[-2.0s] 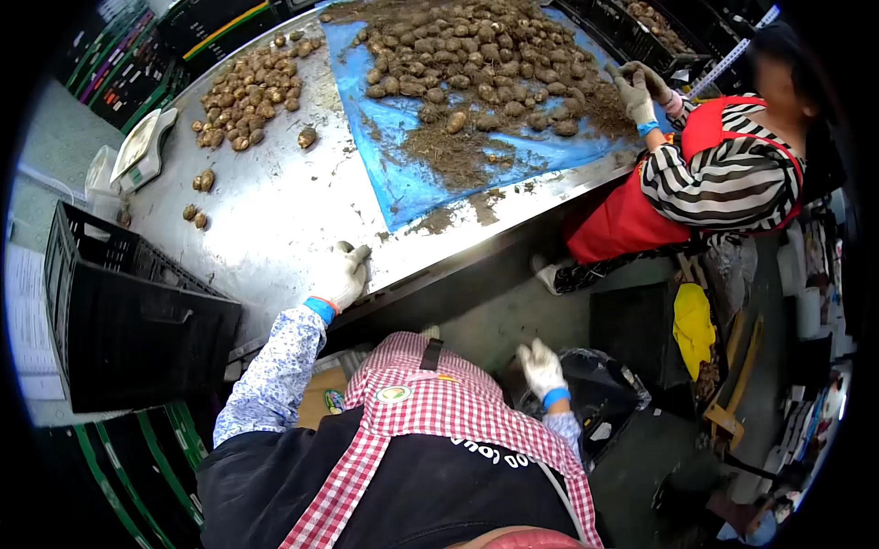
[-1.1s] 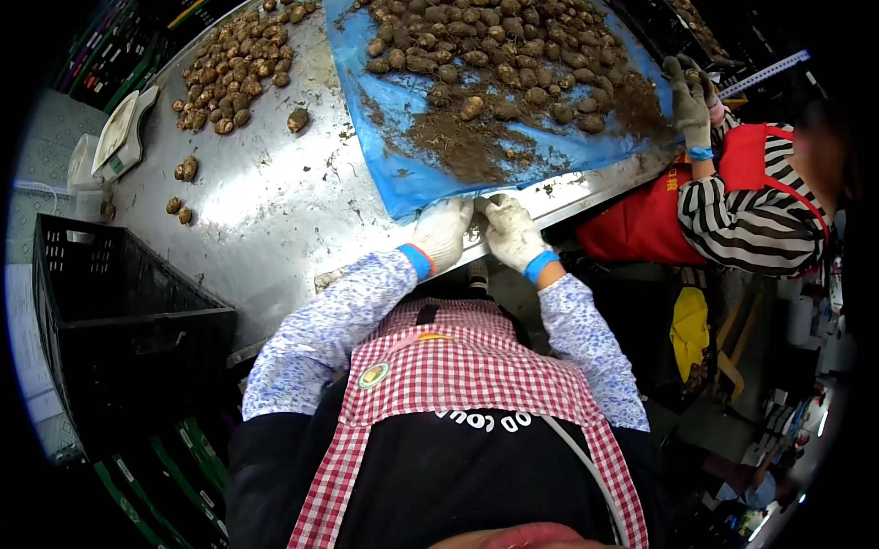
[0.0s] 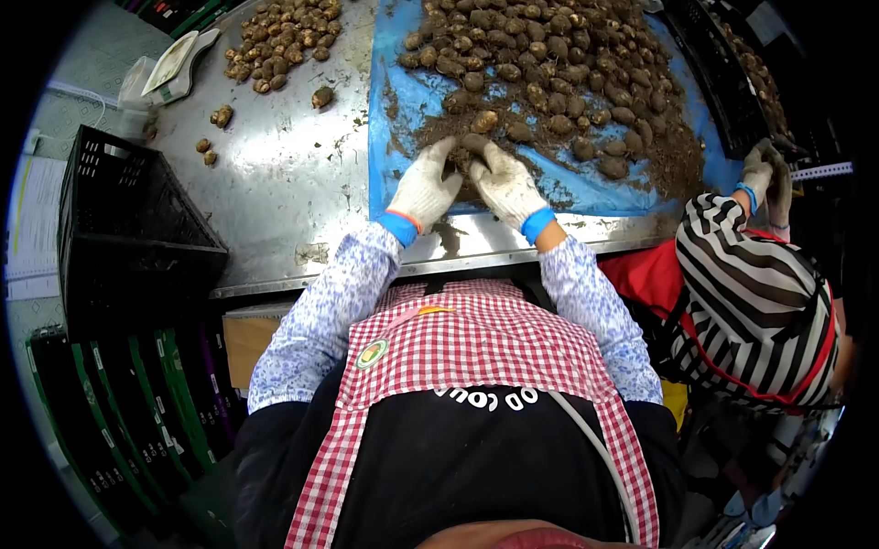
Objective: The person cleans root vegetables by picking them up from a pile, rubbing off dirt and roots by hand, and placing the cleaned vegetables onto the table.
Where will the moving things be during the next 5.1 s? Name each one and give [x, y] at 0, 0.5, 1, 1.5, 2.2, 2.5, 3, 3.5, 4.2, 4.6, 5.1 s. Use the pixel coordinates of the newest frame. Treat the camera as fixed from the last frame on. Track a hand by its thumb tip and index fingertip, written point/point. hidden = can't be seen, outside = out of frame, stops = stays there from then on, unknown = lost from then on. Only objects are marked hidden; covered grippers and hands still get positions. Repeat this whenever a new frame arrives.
oval brown taro root: [485, 121] [487, 109] [457, 136] [410, 150] [396, 145] [442, 128] [487, 132] [484, 119] [370, 52] [262, 34] [262, 34]
tapered brown taro root: hidden hidden hidden hidden hidden hidden hidden hidden hidden [479, 58] [451, 64]
left hand: [453, 174]/[447, 137] [414, 220]/[410, 209] [447, 126]/[458, 134] [410, 151]/[422, 136] [405, 147]/[415, 142] [425, 123]/[455, 140] [469, 141]/[477, 132] [465, 141]/[467, 145] [356, 81]/[372, 86] [376, 61]/[388, 66] [393, 61]/[397, 70]
right hand: [483, 169]/[475, 154] [497, 133]/[489, 111] [463, 143]/[465, 117] [425, 147]/[431, 138] [405, 177]/[419, 150] [465, 153]/[478, 135] [500, 126]/[492, 137] [473, 167]/[475, 153] [487, 66]/[493, 62] [476, 74]/[481, 62] [450, 69]/[457, 55]

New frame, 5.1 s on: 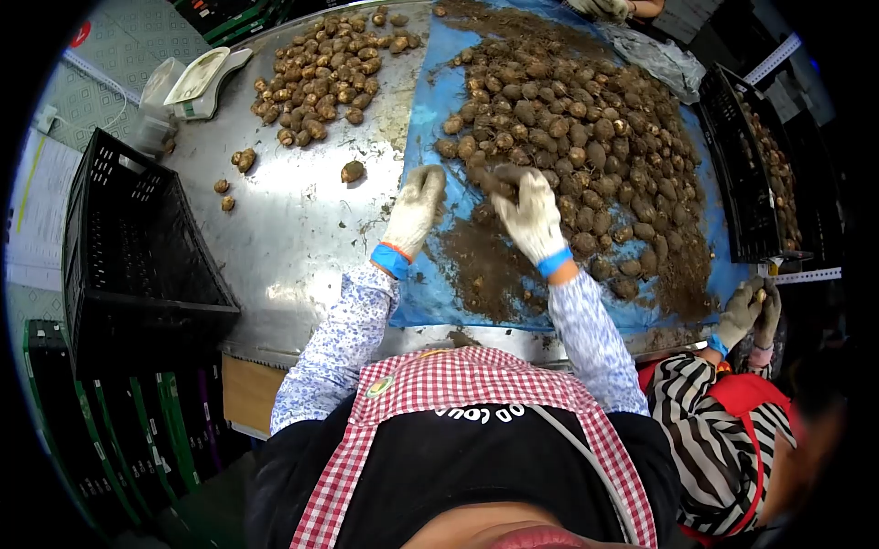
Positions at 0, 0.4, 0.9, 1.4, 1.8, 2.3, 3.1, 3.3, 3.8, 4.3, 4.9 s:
tapered brown taro root: [497, 185] [519, 232] [500, 249] [508, 245] [505, 249] [513, 247] [520, 255] [512, 251] [507, 246] [513, 250] [527, 252]
left hand: [439, 173]/[440, 175] [511, 231]/[508, 221] [489, 244]/[490, 236] [498, 245]/[502, 233] [494, 241]/[510, 240] [509, 257]/[509, 232] [515, 261]/[518, 240] [507, 260]/[505, 231] [496, 254]/[496, 229] [504, 227]/[506, 214] [491, 216]/[501, 216]
right hand: [495, 192]/[505, 175] [524, 244]/[531, 228] [539, 250]/[532, 237] [533, 262]/[533, 242] [542, 255]/[541, 253] [525, 258]/[527, 245] [539, 255]/[530, 241] [521, 257]/[523, 240] [534, 243]/[517, 239] [524, 260]/[523, 232] [532, 268]/[541, 235]

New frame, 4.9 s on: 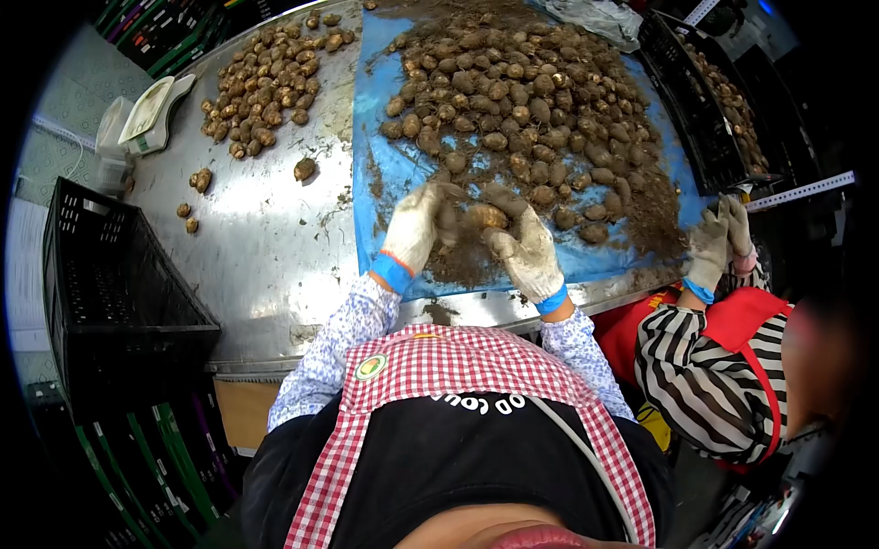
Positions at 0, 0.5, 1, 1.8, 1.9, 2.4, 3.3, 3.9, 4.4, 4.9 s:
tapered brown taro root: [486, 218] [434, 187] [301, 134] stops
pale-tipped taro root: hidden hidden hidden [479, 197] [467, 201] [461, 201] [475, 204] [463, 211] [459, 206] [641, 124]
left hand: [443, 190]/[455, 188] [417, 173]/[426, 166] [382, 122]/[368, 105] [468, 199]/[474, 189] [455, 192]/[470, 202] [446, 185]/[454, 173] [449, 197]/[473, 180] [441, 197]/[465, 187] [432, 194]/[457, 185] [430, 194]/[443, 192]
right hand: [487, 230]/[493, 197] [500, 181]/[503, 171] [482, 153]/[492, 136] [475, 210]/[478, 206] [473, 208]/[477, 208] [493, 194]/[486, 197] [470, 227]/[488, 220] [470, 205]/[479, 189] [488, 208]/[499, 189] [642, 131]/[638, 114]

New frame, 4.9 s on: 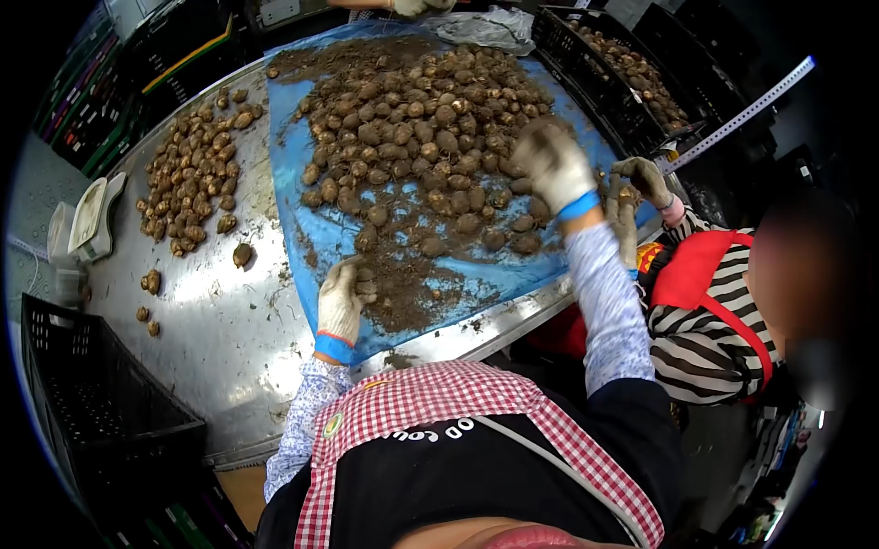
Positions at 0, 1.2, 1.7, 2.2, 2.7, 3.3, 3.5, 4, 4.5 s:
round brown taro root: hidden hidden hidden [422, 196] [415, 301] [401, 289] [406, 287] [386, 308] [388, 291]
left hand: [348, 263]/[360, 257] [346, 264]/[357, 261] [357, 273]/[367, 269] [360, 280]/[368, 274] [391, 278]/[419, 278] [377, 287]/[396, 279] [400, 292]/[393, 271] [372, 283]/[404, 293] [364, 277]/[391, 266]
right hand: [531, 148]/[525, 132] [399, 216]/[374, 201] [429, 155]/[431, 144] [430, 206]/[437, 195] [401, 320]/[415, 277] [409, 306]/[403, 286] [414, 300]/[410, 278] [405, 304]/[392, 284] [406, 298]/[399, 263]

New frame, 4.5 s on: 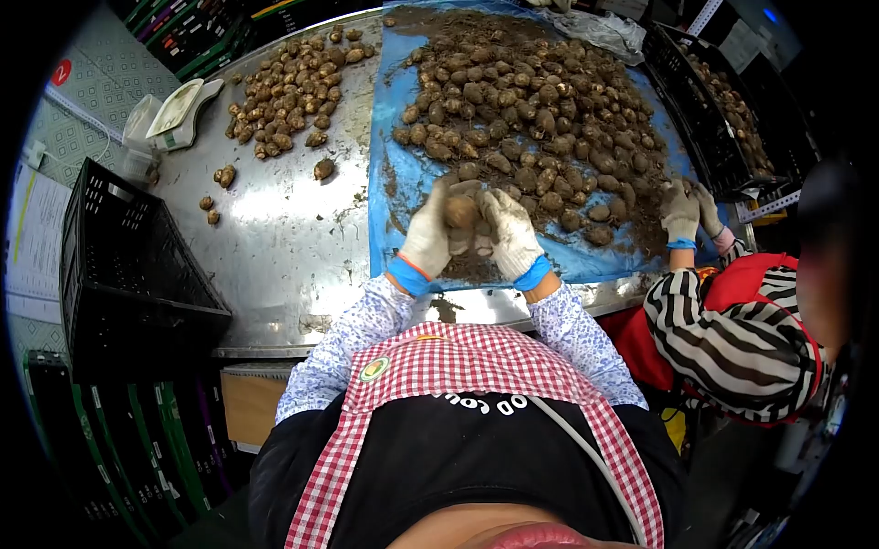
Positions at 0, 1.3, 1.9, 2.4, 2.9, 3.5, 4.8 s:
round brown taro root: [461, 211] [489, 240] [497, 243] [499, 241] [493, 231] [486, 222] [476, 197]
left hand: [444, 187]/[471, 190] [457, 223]/[484, 218] [462, 239]/[475, 215] [485, 251]/[481, 221] [477, 244]/[475, 207] [475, 240]/[474, 205] [475, 232]/[472, 199]
right hand: [477, 224]/[480, 190] [513, 231]/[523, 231] [515, 220]/[522, 215] [498, 232]/[498, 229] [489, 232]/[508, 229] [491, 232]/[504, 233] [500, 222]/[511, 212]

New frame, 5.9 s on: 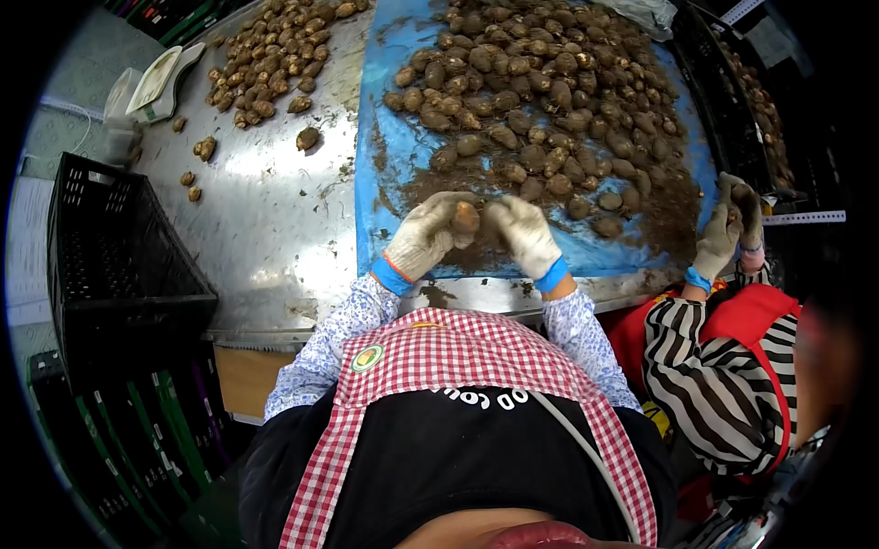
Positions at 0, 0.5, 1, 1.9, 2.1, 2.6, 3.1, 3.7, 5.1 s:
round brown taro root: [466, 217] [462, 205] [471, 215] [331, 52] stops
pale-tipped taro root: hidden hidden hidden [498, 163] [486, 193] [471, 216] [468, 235] [477, 222] [489, 229]
left hand: [447, 200]/[469, 195] [455, 204]/[460, 193] [458, 207]/[472, 206] [433, 166]/[442, 160] [475, 187]/[486, 179] [454, 205]/[481, 197] [458, 217]/[479, 226] [459, 217]/[481, 216] [472, 201]/[484, 210]
right hand: [486, 215]/[491, 214] [470, 224]/[475, 228] [469, 227]/[489, 232] [499, 178]/[509, 157] [486, 202]/[490, 180] [489, 213]/[498, 192] [472, 232]/[483, 217] [495, 225]/[493, 206] [491, 249]/[496, 209]

